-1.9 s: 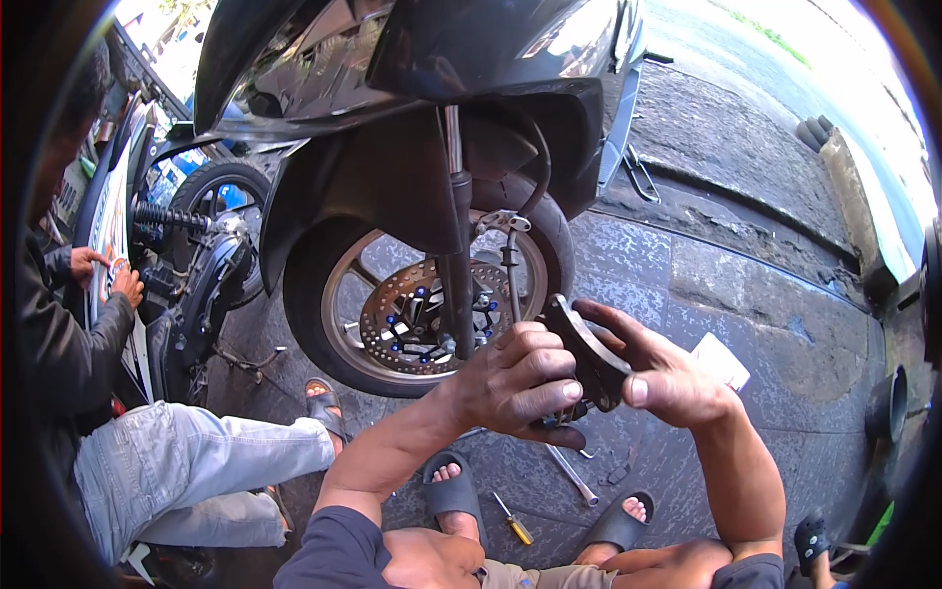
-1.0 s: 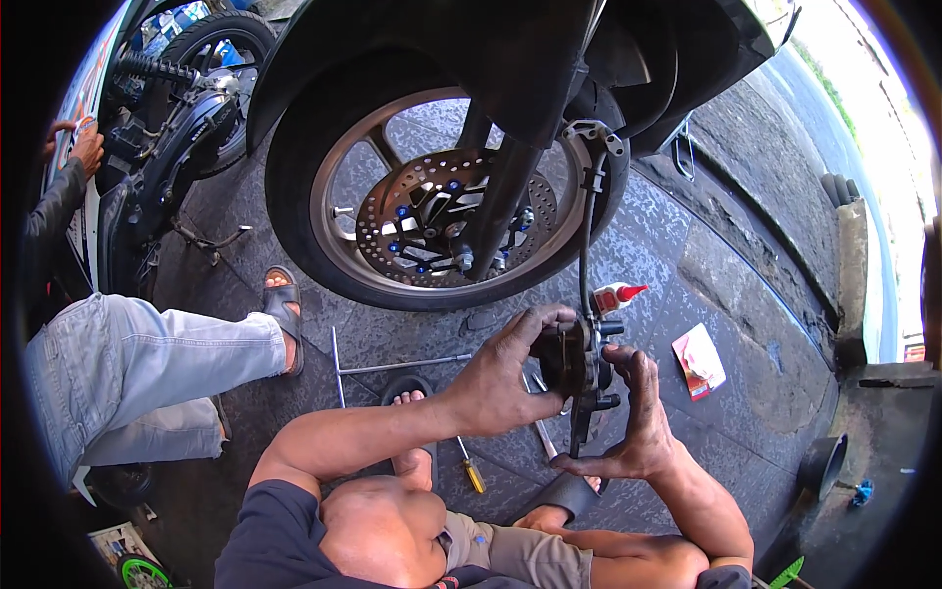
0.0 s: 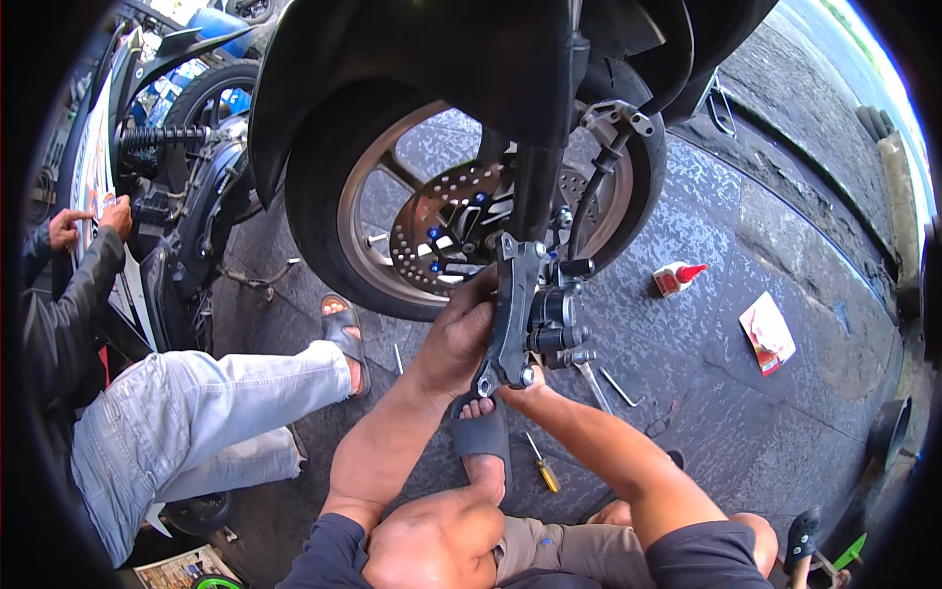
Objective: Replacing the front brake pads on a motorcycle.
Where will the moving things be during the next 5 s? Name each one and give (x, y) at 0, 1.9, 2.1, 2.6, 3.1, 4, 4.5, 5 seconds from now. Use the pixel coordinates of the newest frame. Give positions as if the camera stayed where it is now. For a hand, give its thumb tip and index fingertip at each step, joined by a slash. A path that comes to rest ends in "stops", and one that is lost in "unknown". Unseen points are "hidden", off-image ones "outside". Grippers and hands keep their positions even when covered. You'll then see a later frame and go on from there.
black brake caliper with bracket: (533, 309) (565, 297) (568, 303) (565, 302) (564, 293) (553, 298) (600, 303) (594, 302)
T-handle socket wrench: (399, 359) (599, 434) (601, 428) (596, 429) (720, 493) (638, 460) (713, 443) (642, 394)
left hand: (509, 314)/(528, 274) (542, 305)/(564, 268) (546, 302)/(566, 265) (555, 302)/(571, 262) (554, 287)/(573, 247) (535, 285)/(574, 284) (580, 290)/(582, 265) (554, 268)/(585, 259)
right hand: (497, 379)/(487, 365) (598, 503)/(590, 491) (615, 499)/(603, 490) (612, 497)/(603, 486) (744, 486)/(754, 433) unknown

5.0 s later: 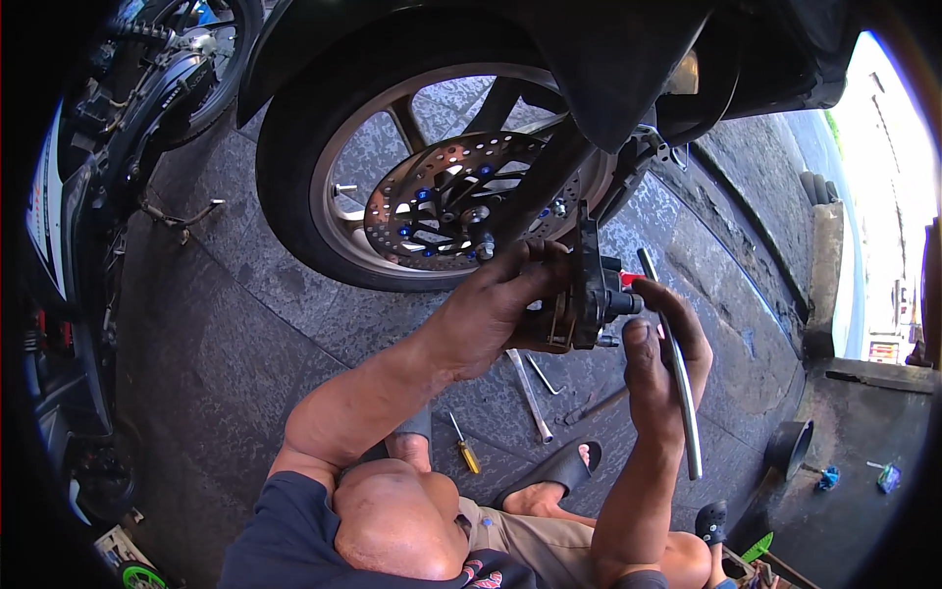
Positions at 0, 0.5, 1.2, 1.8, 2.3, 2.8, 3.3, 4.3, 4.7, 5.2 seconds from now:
black brake caliper with bracket: (586, 294) (589, 285) (606, 261) (588, 244) (598, 236) (587, 231) (587, 228) (590, 239) (606, 249) (602, 249)
T-handle socket wrench: (636, 380) (648, 344) (665, 364) (738, 383) (743, 372) (738, 349) (681, 345) (738, 354) (749, 373) (731, 391)
left hand: (557, 257)/(573, 253) (543, 246)/(575, 249) (582, 263)/(588, 194) (553, 228)/(558, 186) (560, 215)/(584, 189) (556, 223)/(559, 193) (561, 208)/(577, 171) (491, 229)/(586, 182) (508, 234)/(610, 199) (497, 225)/(602, 196)
right hand: (626, 321)/(642, 283) (609, 286)/(621, 258) (745, 275)/(729, 239) unknown

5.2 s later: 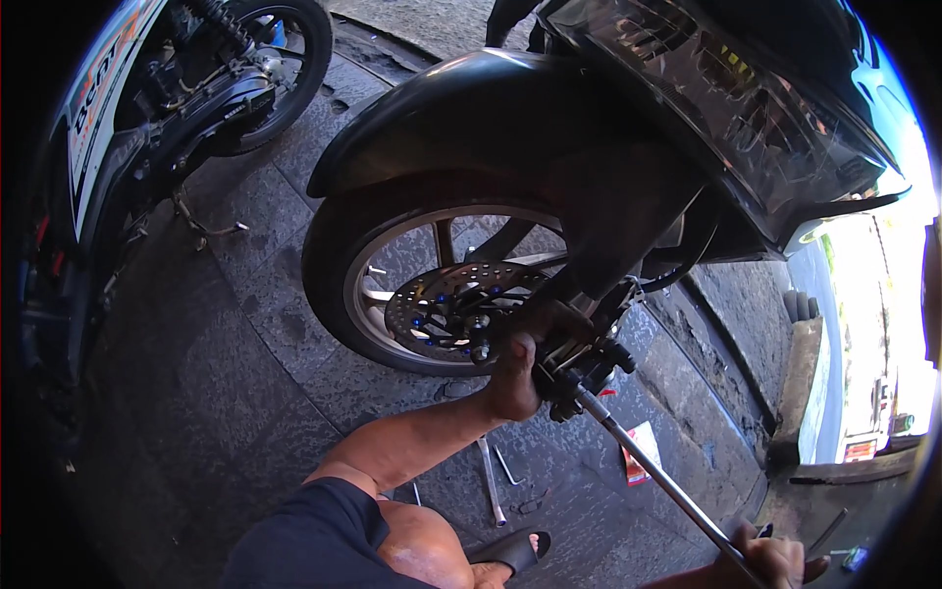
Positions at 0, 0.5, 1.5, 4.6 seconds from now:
black brake caliper with bracket: (575, 368) (566, 357) (600, 371) (634, 364)
T-handle socket wrench: (670, 486) (670, 470) (699, 475) hidden
left hand: (502, 340)/(584, 325) (497, 317)/(576, 316) (560, 321)/(605, 333) (652, 294)/(657, 297)
right hand: (805, 541)/(774, 543) (777, 522)/(748, 503) (838, 554)/(854, 524) unknown

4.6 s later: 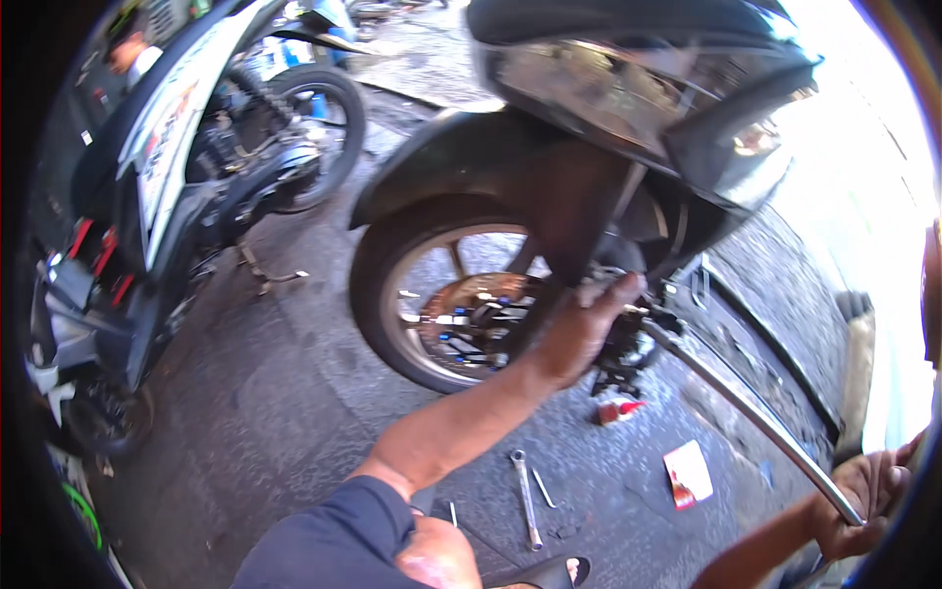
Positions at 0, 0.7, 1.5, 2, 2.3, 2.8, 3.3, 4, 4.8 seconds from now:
black brake caliper with bracket: (629, 350) (629, 359) (586, 354) (588, 370) (588, 386) (572, 411) (558, 449) (564, 439) (563, 440)
T-handle socket wrench: hidden (744, 462) (591, 477) (540, 515) stops
yellow-handled screwdriver: (453, 515) (453, 515) (453, 515) (453, 515) (453, 515) (453, 515) (453, 515) (482, 516) (594, 455)
left hand: (632, 279)/(644, 285) (624, 320)/(636, 325) (550, 374)/(585, 346) (550, 438)/(574, 372) (548, 469)/(579, 391) (532, 480)/(549, 417) (565, 414)/(594, 406) (560, 425)/(579, 400) (546, 430)/(574, 409)

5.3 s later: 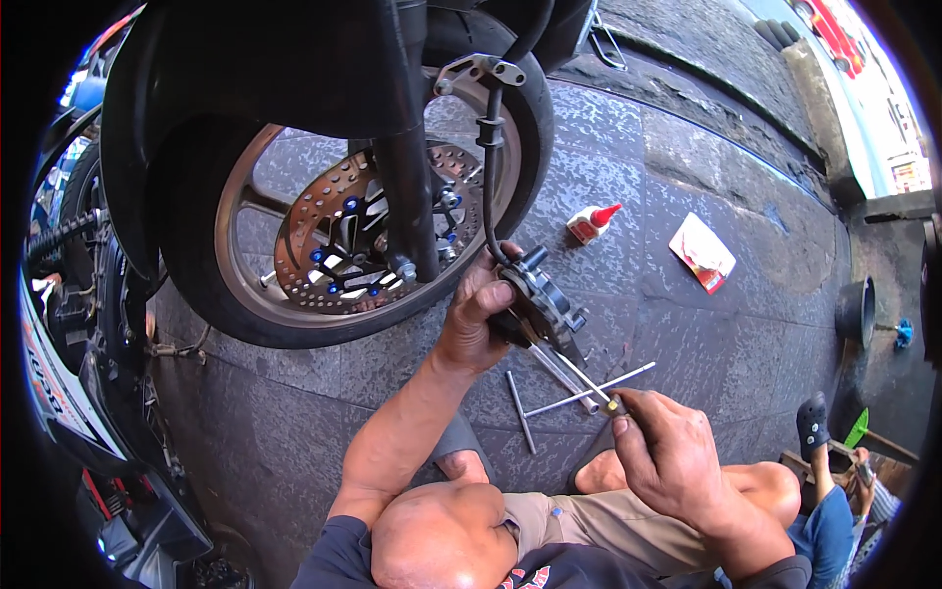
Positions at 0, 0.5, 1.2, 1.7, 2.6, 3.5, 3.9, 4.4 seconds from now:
black brake caliper with bracket: (539, 306) (554, 309) (550, 308) (519, 292) (524, 299) (547, 310) stops
yellow-handled screwdriver: (605, 399) (614, 392) (607, 381) (609, 389) (602, 379) (607, 374) (606, 367) (605, 360)
left hand: (506, 293)/(519, 247) (517, 293)/(529, 253) (521, 300)/(527, 252) (448, 257)/(514, 241) (448, 258)/(516, 242) (506, 294)/(517, 251) (534, 309)/(519, 264) (514, 300)/(508, 253)
right hand: (613, 422)/(621, 390) (612, 419)/(621, 382) (605, 395)/(612, 385) (604, 412)/(608, 383) (594, 403)/(586, 368) (612, 387)/(610, 380) (602, 377)/(609, 379) (602, 373)/(608, 382)

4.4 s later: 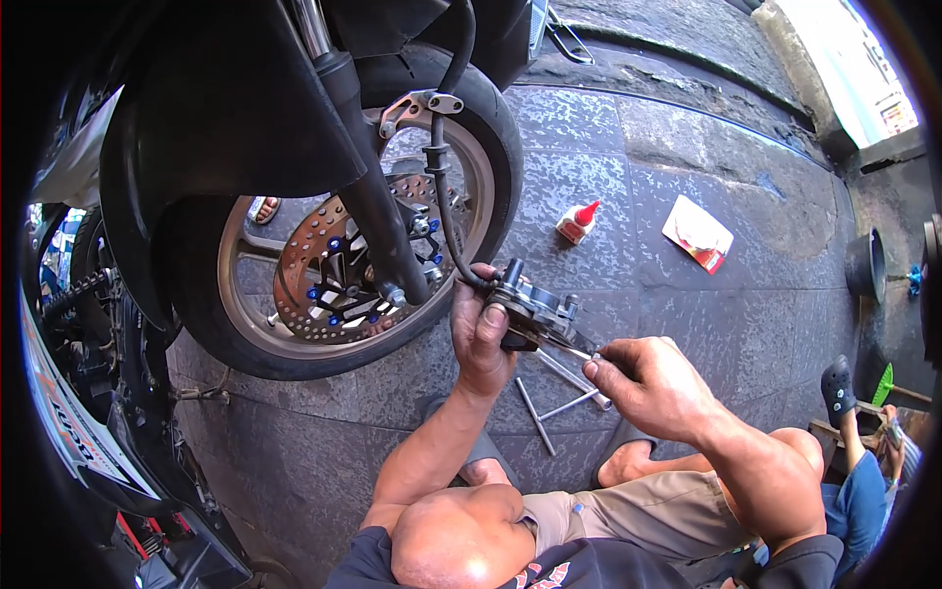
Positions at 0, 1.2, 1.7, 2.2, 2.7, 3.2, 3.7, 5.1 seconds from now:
black brake caliper with bracket: (531, 312) (539, 298) (528, 239) (525, 217) (509, 216) (485, 221) stops
yellow-handled screwdriver: (595, 358) (537, 403) stops
left hand: (497, 311)/(491, 267) (516, 255)/(564, 255) (489, 241)/(536, 222) (488, 218)/(527, 200) (472, 231)/(505, 212) (452, 239)/(474, 211) (445, 239)/(472, 208) (453, 241)/(479, 215)
right hand: (593, 371)/(604, 378) (525, 291)/(520, 228) (528, 217)/(551, 187) (518, 192)/(542, 161) (504, 196)/(530, 162) (488, 201)/(517, 164) (485, 203)/(516, 163) (499, 193)/(508, 178)

